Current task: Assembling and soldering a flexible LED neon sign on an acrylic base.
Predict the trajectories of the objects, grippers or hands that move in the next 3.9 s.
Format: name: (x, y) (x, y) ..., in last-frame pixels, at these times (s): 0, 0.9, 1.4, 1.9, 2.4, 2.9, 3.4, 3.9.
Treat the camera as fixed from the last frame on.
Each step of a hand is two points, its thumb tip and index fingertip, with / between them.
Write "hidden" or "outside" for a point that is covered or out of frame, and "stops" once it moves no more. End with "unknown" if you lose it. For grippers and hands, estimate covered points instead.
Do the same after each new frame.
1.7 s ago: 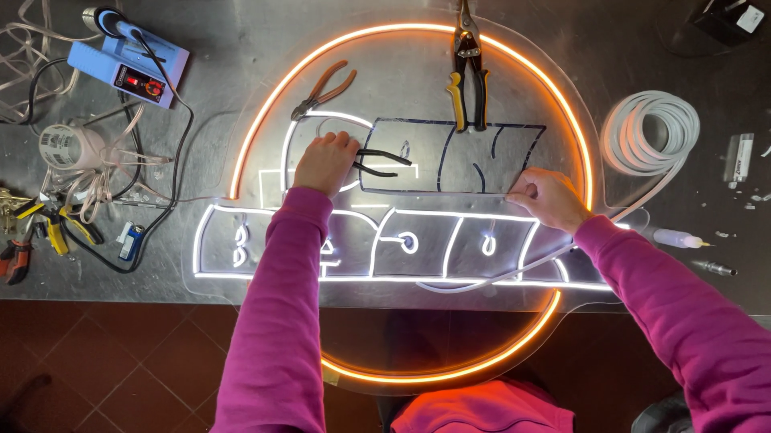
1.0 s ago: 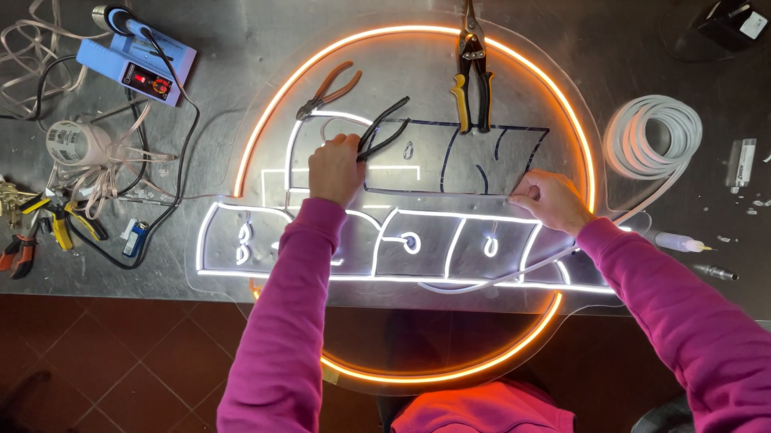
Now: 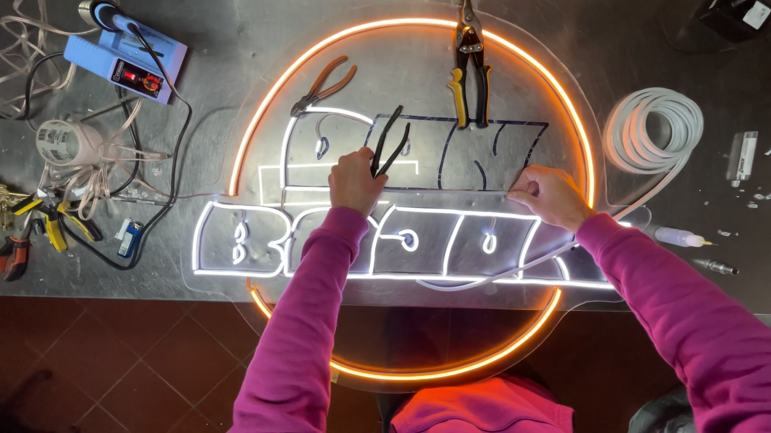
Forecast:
left hand: (379, 177)/(371, 160) (384, 194)/(390, 193) (385, 193)/(389, 193) (383, 195)/(387, 192) (381, 195)/(387, 192) (366, 197)/(366, 179) (357, 197)/(361, 185) (359, 194)/(363, 190)

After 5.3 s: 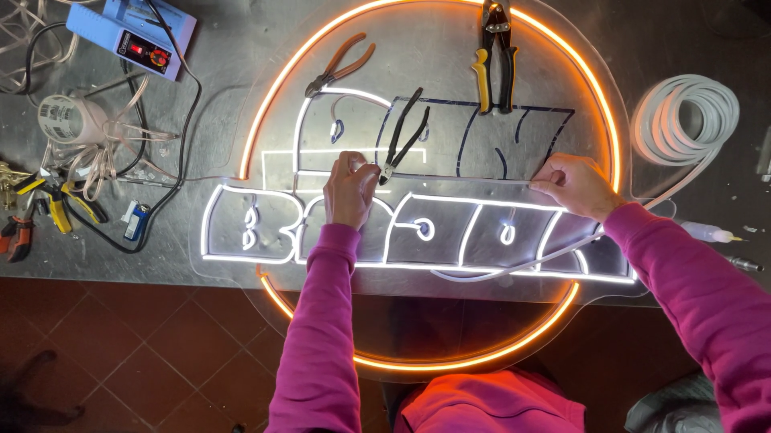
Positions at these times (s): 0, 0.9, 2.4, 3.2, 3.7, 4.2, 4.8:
orange-handled pliers: (336, 67) (336, 67) (336, 67) (336, 67) (336, 67) (336, 67) (340, 47)
left hand: (374, 174)/(376, 177) (381, 193)/(384, 187) (421, 200)/(412, 183) (468, 185)/(481, 177) unknown

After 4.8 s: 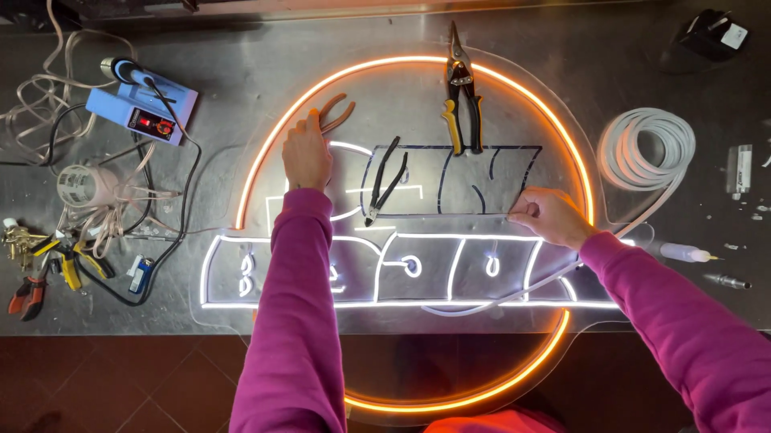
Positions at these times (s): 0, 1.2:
orange-handled pliers: (325, 121) (455, 182)
left hand: (324, 145)/(312, 116) (451, 205)/(451, 195)

